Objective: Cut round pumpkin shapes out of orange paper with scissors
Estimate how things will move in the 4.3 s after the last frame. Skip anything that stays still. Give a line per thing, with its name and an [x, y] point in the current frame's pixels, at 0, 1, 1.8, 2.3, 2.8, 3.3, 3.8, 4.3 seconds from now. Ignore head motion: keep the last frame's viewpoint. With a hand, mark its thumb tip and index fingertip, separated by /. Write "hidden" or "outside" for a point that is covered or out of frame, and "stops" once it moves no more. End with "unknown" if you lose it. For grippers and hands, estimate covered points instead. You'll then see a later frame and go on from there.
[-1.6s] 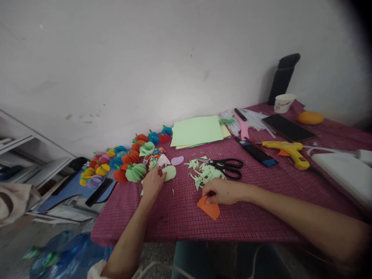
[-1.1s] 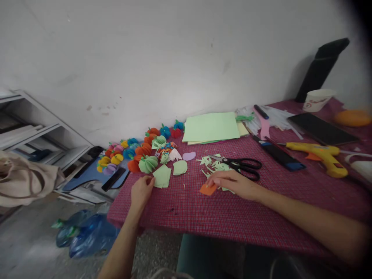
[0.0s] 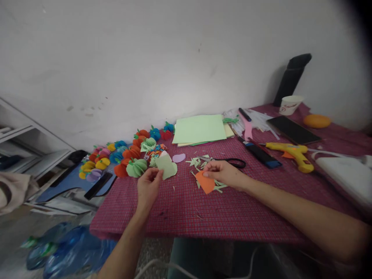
orange paper template: [205, 182] [207, 168] [208, 170] [208, 171] [208, 170] [209, 170] [209, 175] [202, 167]
small light green paper piece: [165, 166] [204, 161] [207, 166] [208, 166] [209, 166] [209, 166] [207, 165] [201, 161]
left hand: [162, 172]/[161, 173] [200, 167]/[203, 170] [203, 168]/[205, 173] [204, 168]/[205, 176] [205, 171]/[206, 181] [208, 174]/[210, 186] [209, 175]/[208, 179] [202, 167]/[200, 174]
right hand: [204, 175]/[205, 176] [209, 161]/[210, 164] [209, 162]/[210, 165] [208, 164]/[211, 155] [209, 163]/[211, 155] [209, 163]/[210, 156] [207, 166]/[208, 161] [208, 165]/[206, 161]

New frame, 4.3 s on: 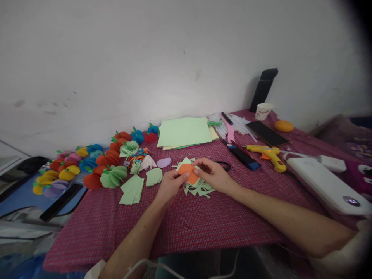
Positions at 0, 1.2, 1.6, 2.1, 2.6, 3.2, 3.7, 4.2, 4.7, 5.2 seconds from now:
orange paper template: [189, 173] [191, 175] [190, 175] [191, 174] [190, 180] [192, 186] [187, 172] [188, 172] [188, 174] [187, 178]
small light green paper piece: [188, 167] [189, 170] [189, 170] [189, 170] [189, 176] [189, 183] [186, 168] stops
left hand: [189, 173]/[187, 180] [192, 176]/[190, 183] [192, 175]/[190, 182] [191, 176]/[188, 183] [195, 181]/[195, 179] [194, 189]/[192, 192] [190, 176]/[192, 175] [191, 176]/[193, 173] [193, 179]/[193, 174] [192, 179]/[193, 178]
right hand: [195, 171]/[193, 166] [196, 170]/[195, 172] [195, 171]/[195, 171] [197, 167]/[198, 177] [194, 177]/[196, 182] [194, 185]/[194, 189] [193, 178]/[195, 184] [194, 178]/[196, 183] [195, 177]/[199, 182] [194, 179]/[199, 184]

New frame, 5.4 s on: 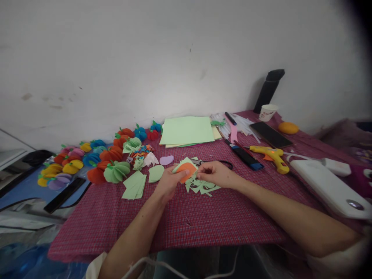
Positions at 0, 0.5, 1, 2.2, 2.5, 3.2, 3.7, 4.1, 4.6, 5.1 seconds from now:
orange paper template: [186, 171] [171, 162] [175, 163] [189, 171] [189, 172] [190, 174] [189, 175] [186, 171] stops
small light green paper piece: [185, 167] [170, 159] [173, 160] [187, 168] [187, 168] [189, 170] [189, 171] [184, 167] stops
black scissors: [213, 164] [213, 167] [211, 164] [204, 155] [204, 156] [203, 157] [202, 157] [201, 159] [198, 163] [197, 162]
left hand: [190, 171]/[190, 169] [175, 161]/[173, 159] [177, 162]/[175, 160] [192, 172]/[194, 168] [193, 172]/[193, 169] [186, 166]/[192, 168] [189, 168]/[193, 168] [185, 165]/[189, 165] stops
right hand: [198, 175]/[199, 179] [221, 169]/[216, 161] [217, 169]/[211, 157] [202, 171]/[201, 156] [202, 171]/[201, 157] [201, 171]/[200, 157] [201, 171]/[200, 158] [198, 174]/[198, 161] [193, 180]/[195, 165] [193, 180]/[194, 166]

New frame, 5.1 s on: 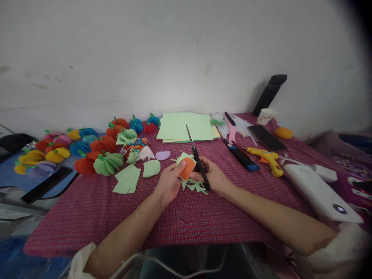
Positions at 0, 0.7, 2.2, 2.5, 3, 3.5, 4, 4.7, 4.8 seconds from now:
orange paper template: [187, 168] [192, 168] [193, 161] [191, 164] [190, 165] [192, 166] [194, 170] stops
small light green paper piece: [185, 164] [190, 164] [191, 158] [190, 161] [188, 163] [190, 163] [192, 167] stops
black scissors: [198, 159] [206, 152] [210, 149] [207, 150] [204, 152] [208, 148] [206, 151] stops
left hand: [185, 163]/[189, 162] [193, 169]/[194, 161] [191, 167]/[183, 152] [188, 164]/[192, 165] [186, 163]/[192, 165] [191, 168]/[194, 165] [194, 171]/[198, 169] [185, 163]/[191, 165] [185, 163]/[191, 166]
right hand: [192, 177]/[193, 163] [200, 165]/[203, 153] [203, 161]/[206, 149] [200, 165]/[204, 151] [199, 167]/[201, 152] [202, 159]/[205, 149] [200, 165]/[202, 151] stops

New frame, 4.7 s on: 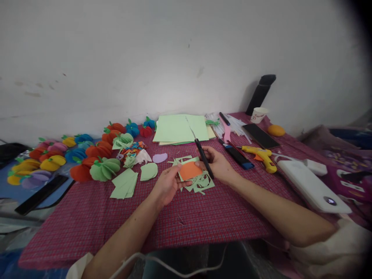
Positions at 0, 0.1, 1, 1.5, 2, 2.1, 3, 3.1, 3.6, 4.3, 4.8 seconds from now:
orange paper template: [190, 170] [190, 171] [192, 169] [191, 171] [191, 169] [191, 172] [189, 183] [190, 182] [189, 186] [182, 171] [184, 174]
small light green paper piece: [188, 168] [188, 168] [189, 167] [189, 168] [189, 167] [189, 169] [187, 183] [188, 182] [188, 185] [181, 168] [183, 170]
black scissors: [201, 152] [201, 152] [203, 151] [201, 152] [202, 151] [200, 153] [194, 162] [195, 162] [194, 165] [197, 157] [197, 158]
left hand: [181, 165]/[187, 166] [181, 165]/[187, 167] [195, 182]/[183, 154] [194, 182]/[188, 159] [192, 176]/[183, 156] [187, 170]/[185, 159] [189, 175]/[193, 181] [189, 175]/[193, 182] [192, 181]/[192, 184] [182, 167]/[185, 167] [186, 169]/[188, 170]
right hand: [196, 165]/[198, 152] [196, 166]/[197, 153] [197, 163]/[199, 152] [196, 165]/[197, 154] [197, 164]/[198, 153] [196, 167]/[196, 155] [194, 176]/[192, 161] [194, 175]/[192, 161] [194, 179]/[189, 162] [193, 172]/[194, 158] [193, 171]/[194, 160]

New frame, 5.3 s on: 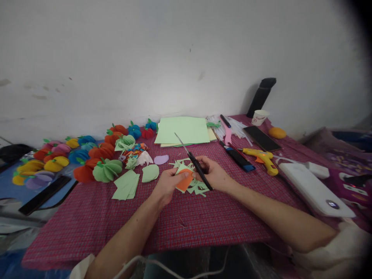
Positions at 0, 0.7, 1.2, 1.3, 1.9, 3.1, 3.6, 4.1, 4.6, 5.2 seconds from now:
orange paper template: [184, 180] [163, 167] [168, 170] [168, 169] [168, 170] [169, 170] [168, 170] [169, 171] [170, 173] [172, 174]
small light green paper piece: [184, 175] [162, 163] [166, 165] [166, 165] [166, 165] [166, 165] [166, 165] [166, 166] [168, 166] [169, 167]
black scissors: [195, 164] [193, 174] [192, 174] [192, 174] [191, 173] [193, 174] [195, 173] [196, 173] stops
left hand: [189, 173]/[190, 174] [165, 159]/[165, 159] [170, 162]/[170, 161] [171, 162]/[170, 162] [171, 162]/[170, 162] [170, 163]/[170, 162] [171, 164]/[171, 163] [172, 164]/[172, 164] [173, 165]/[172, 166] [176, 166]/[176, 166]
right hand: [192, 178]/[193, 163] [195, 183]/[187, 179] [194, 182]/[186, 178] [194, 182]/[186, 178] [193, 183]/[186, 178] [193, 183]/[185, 176] [196, 182]/[187, 176] [197, 182]/[191, 179] [200, 183]/[193, 179] [200, 183]/[190, 178]

